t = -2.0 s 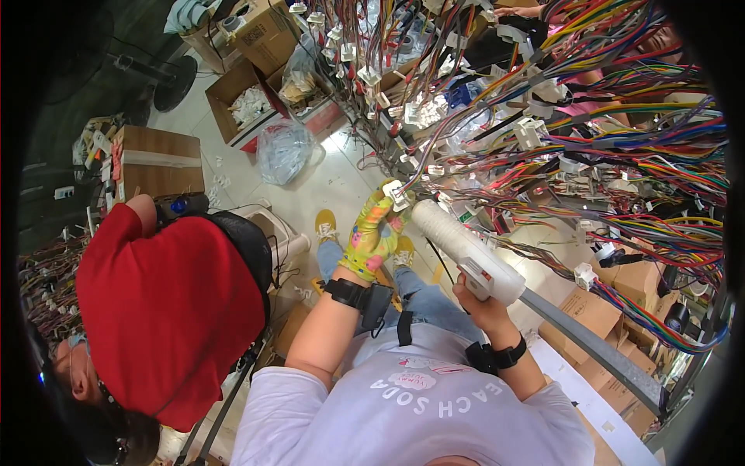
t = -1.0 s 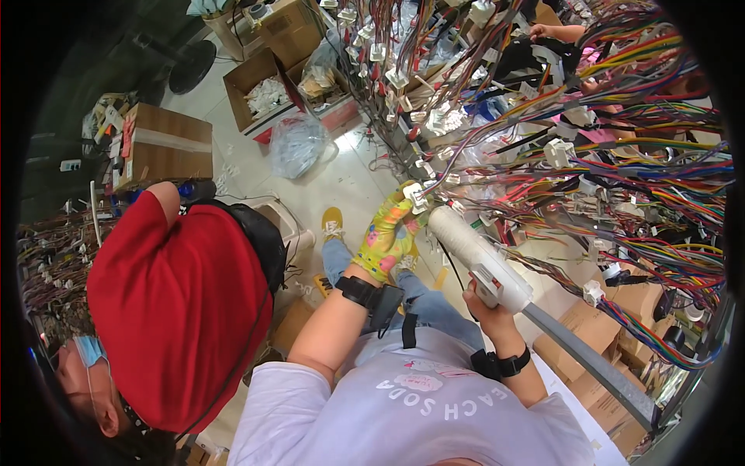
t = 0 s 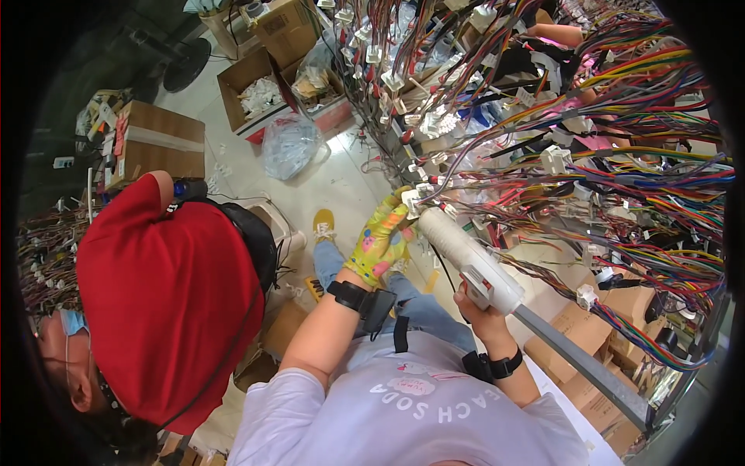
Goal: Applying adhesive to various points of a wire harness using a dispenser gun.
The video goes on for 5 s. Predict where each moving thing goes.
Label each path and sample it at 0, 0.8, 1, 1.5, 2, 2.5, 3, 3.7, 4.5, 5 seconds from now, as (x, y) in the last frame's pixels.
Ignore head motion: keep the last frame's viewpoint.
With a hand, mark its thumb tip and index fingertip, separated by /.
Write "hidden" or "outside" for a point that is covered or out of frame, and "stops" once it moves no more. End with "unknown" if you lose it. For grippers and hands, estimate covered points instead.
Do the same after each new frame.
white hot glue gun: (473, 261) (472, 264) (472, 266) (471, 269) (464, 272) (463, 272) (472, 269) (476, 257) (304, 189) (309, 194)
wire bundle with white connectors: (412, 204) (412, 205) (410, 204) (413, 210) (413, 208) (414, 209) (413, 202) (440, 159) hidden hidden
left hand: (405, 207)/(410, 191) (405, 210)/(407, 190) (406, 211)/(408, 189) (399, 204)/(412, 198) (398, 193)/(416, 196) (398, 193)/(417, 196) (397, 190)/(418, 189) (398, 171)/(412, 168) (343, 234)/(337, 224) (336, 227)/(328, 218)
right hand: (457, 297)/(462, 278) (453, 300)/(463, 277) (454, 301)/(463, 280) (459, 307)/(464, 281) (452, 307)/(456, 286) (452, 305)/(457, 280) (454, 306)/(464, 272) (459, 298)/(471, 263) (379, 199)/(380, 187) (398, 140)/(401, 131)

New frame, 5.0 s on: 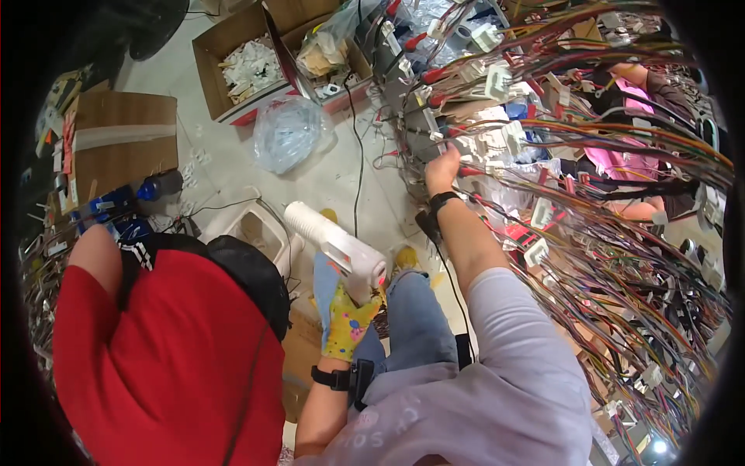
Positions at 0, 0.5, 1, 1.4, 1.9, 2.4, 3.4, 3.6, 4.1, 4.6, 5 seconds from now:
white hot glue gun: (338, 245) (323, 236) (318, 241) (331, 236) (418, 285) (432, 292) (434, 279) (453, 283) (521, 370) (542, 382) (544, 381)
long white glue stick: hidden hidden (426, 184) (522, 376) (568, 437) (579, 431) (557, 401) (542, 360) (573, 429) (567, 460) (574, 455)
left hand: (379, 297)/(366, 281) (365, 289)/(351, 274) (367, 306)/(353, 287) (371, 314)/(355, 293) (437, 362)/(427, 340) (444, 369)/(434, 346) (440, 358)/(420, 331) (449, 363)/(434, 340) (446, 376)/(459, 356) (512, 236)/(515, 242) (513, 228)/(521, 232)
right hand: (441, 156)/(446, 145) (468, 142)/(472, 145) (413, 214)/(416, 209) (551, 390)/(555, 382) (595, 462)/(598, 445) (601, 458)/(603, 443) (584, 428)/(589, 411) (538, 441)/(566, 397) (501, 403)/(513, 377) (514, 408)/(528, 390) (514, 410)/(527, 392)

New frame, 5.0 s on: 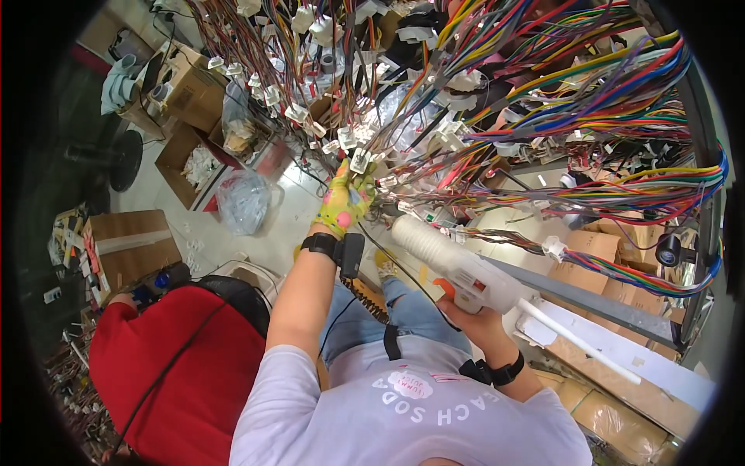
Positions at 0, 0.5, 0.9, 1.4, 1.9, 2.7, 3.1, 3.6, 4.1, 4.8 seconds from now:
white hot glue gun: (458, 264) (448, 269) (443, 270) (440, 271) (444, 269) (442, 272) stops
long white glue stick: (580, 343) (570, 342) (561, 352) (559, 351) (561, 349) (560, 347) (561, 346) (561, 348) stops
wire bundle with white connectors: (360, 161) (359, 204) (365, 219) (367, 220) (367, 222) (364, 227) stops
left hand: (347, 162)/(362, 161) (345, 204)/(360, 199) (356, 215)/(367, 210) (352, 217)/(372, 209) (347, 219)/(371, 210) (342, 218)/(366, 218) (342, 219)/(366, 221) (352, 217)/(371, 222) stops
right hand: (441, 308)/(446, 283) (441, 311)/(440, 284) (439, 309)/(434, 287) (436, 305)/(430, 288) (437, 301)/(431, 289) (436, 302)/(431, 291) (437, 302)/(431, 292) (438, 302)/(431, 293) (437, 303)/(431, 289) (442, 300)/(435, 288)

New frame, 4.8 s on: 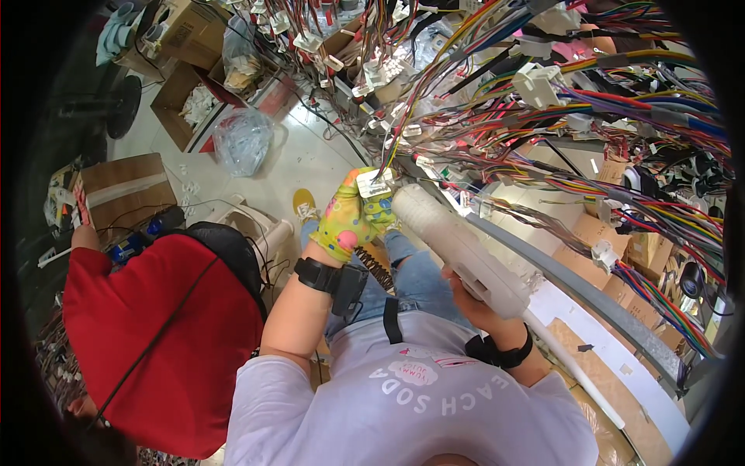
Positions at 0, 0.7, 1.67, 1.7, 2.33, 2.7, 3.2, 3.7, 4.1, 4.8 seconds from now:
left hand: (357, 172)/(382, 180) (358, 177)/(380, 175) (367, 187)/(371, 166) (367, 188)/(371, 166) (369, 190)/(373, 168) (368, 189)/(371, 167) (367, 189)/(371, 166) (366, 191)/(370, 167) (366, 185)/(372, 164) (374, 184)/(376, 163)

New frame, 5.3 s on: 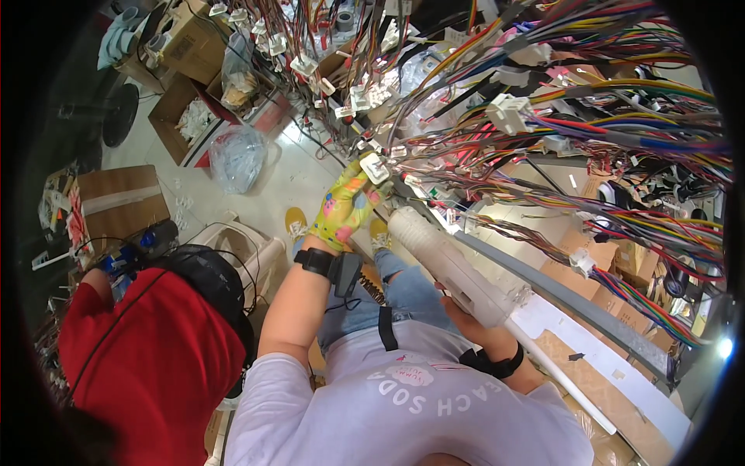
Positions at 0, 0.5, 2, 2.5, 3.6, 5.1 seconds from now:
white hot glue gun: (449, 267) (464, 271) (557, 324) (540, 322) (525, 314) (521, 304)
long white glue stick: (562, 376) (562, 396) (577, 427) (573, 425) (571, 418) (582, 399)
wire bundle with white connectors: (375, 168) (376, 128) hidden hidden hidden hidden
thin multicolored wire branch: hidden hidden (415, 130) (395, 137) (404, 131) (421, 193)
left hand: (363, 173)/(370, 154) (365, 160)/(374, 145) (423, 178)/(406, 148) (411, 166)/(405, 158) (401, 157)/(414, 142) (431, 215)/(428, 188)
right hand: (446, 301)/(446, 274) (456, 308)/(459, 287) (518, 351)/(531, 318) (507, 345)/(519, 323) (496, 338)/(509, 320) (492, 332)/(505, 317)

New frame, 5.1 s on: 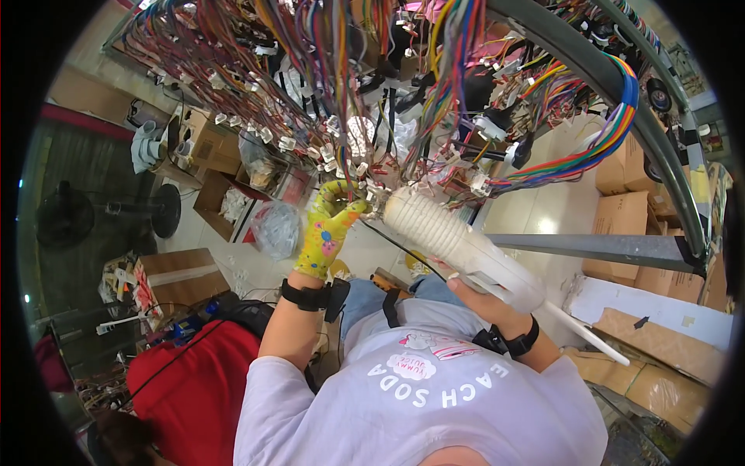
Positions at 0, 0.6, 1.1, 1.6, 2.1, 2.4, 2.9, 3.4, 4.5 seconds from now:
white hot glue gun: (466, 249) (392, 190) (383, 185) (382, 179) (383, 182) (392, 178) (414, 235) (427, 255) (435, 271)
long white glue stick: (587, 333) (535, 285) (501, 295) (492, 283) (492, 280) (511, 272) (531, 295) (541, 292) (570, 338)
thin multicolored wire branch: (350, 192) (360, 204) (354, 199) (368, 202) (375, 198) (365, 194) (374, 162) (373, 164) (363, 142)
left hand: (360, 203)/(354, 188) (345, 215)/(355, 195) (345, 215)/(349, 196) (353, 224)/(357, 216) (362, 218)/(362, 200) (353, 214)/(350, 202) (360, 169)/(371, 168) (371, 180)/(371, 173) (340, 135)/(329, 113)
right hand: (450, 282)/(453, 264) (374, 254)/(376, 209) (362, 250)/(369, 195) (364, 246)/(367, 195) (365, 252)/(365, 204) (372, 240)/(373, 202) (396, 279)/(399, 244) (405, 295)/(401, 260) (417, 296)/(403, 265)

